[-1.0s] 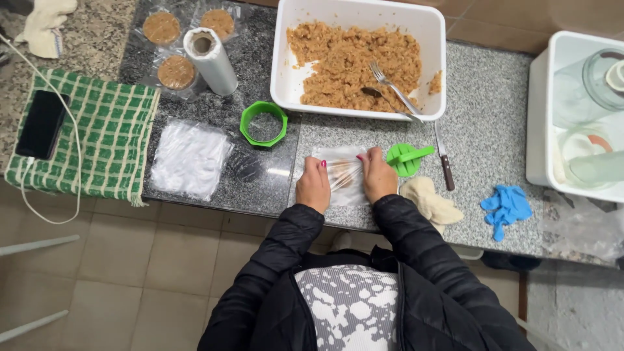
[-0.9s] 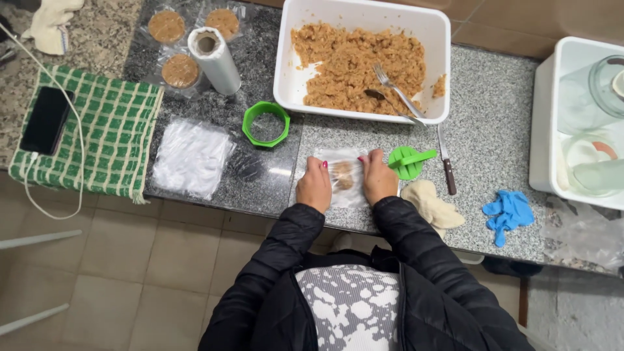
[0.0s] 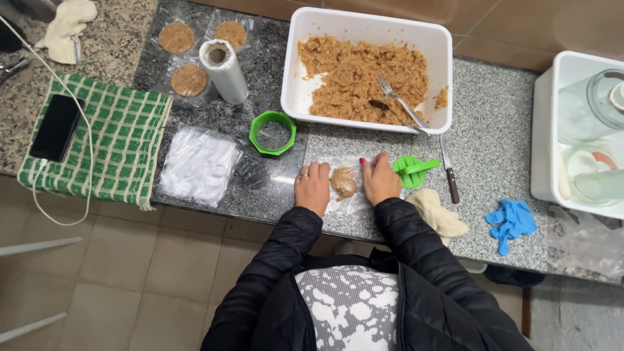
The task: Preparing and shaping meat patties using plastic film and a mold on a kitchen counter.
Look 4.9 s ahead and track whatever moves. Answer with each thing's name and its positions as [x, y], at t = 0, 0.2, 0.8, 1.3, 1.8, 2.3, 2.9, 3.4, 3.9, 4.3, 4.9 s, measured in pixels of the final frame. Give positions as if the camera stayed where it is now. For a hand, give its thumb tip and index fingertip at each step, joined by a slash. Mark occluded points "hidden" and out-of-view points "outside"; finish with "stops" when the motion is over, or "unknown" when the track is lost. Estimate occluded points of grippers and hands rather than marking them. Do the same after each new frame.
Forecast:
green ring mold: [272, 134] [272, 134] [277, 143] [345, 194] [345, 186] [346, 183] [343, 177] [341, 172] [341, 176] [341, 177] [347, 178]
green patty press with handle: [411, 171] [411, 171] [411, 171] [411, 171] [411, 171] [403, 171] [343, 176] [344, 171] [342, 174] [343, 175] [396, 164]
left hand: [323, 176]/[325, 169] [320, 177]/[324, 167] [295, 163]/[258, 122] [349, 225]/[336, 167] [350, 214]/[337, 162] [350, 211]/[336, 156] [343, 200]/[335, 152] [346, 199]/[334, 150] [345, 202]/[336, 153] [345, 203]/[336, 152] [347, 205]/[346, 154]
right hand: [364, 160]/[377, 161] [371, 156]/[382, 160] [354, 166]/[354, 163] [367, 192]/[365, 183] [365, 187]/[364, 179] [409, 177]/[409, 171] [335, 191]/[346, 185] [328, 186]/[339, 183] [326, 187]/[337, 185] [333, 183]/[343, 181] [376, 175]/[392, 158]

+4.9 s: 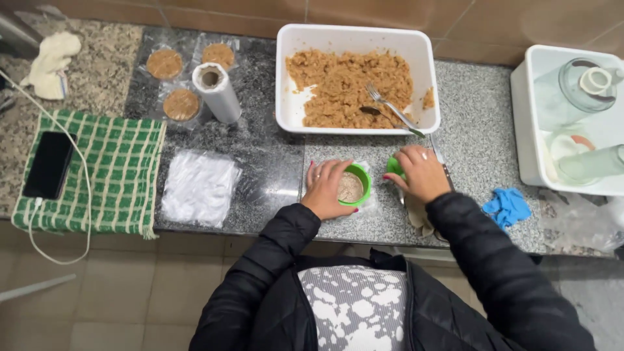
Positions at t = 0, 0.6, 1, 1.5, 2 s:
green ring mold: [351, 185] [286, 152] stops
meat patty in plastic film: [349, 187] [349, 187] [351, 189] [342, 189] [200, 189]
left hand: [356, 212]/[350, 161] [314, 167]/[318, 152] [321, 171]/[319, 168] [319, 177]/[318, 167] [187, 195]/[182, 178]
right hand: [383, 179]/[396, 162] [375, 213]/[386, 210] [376, 201]/[388, 193] [377, 202]/[385, 190] [277, 176]/[282, 175]

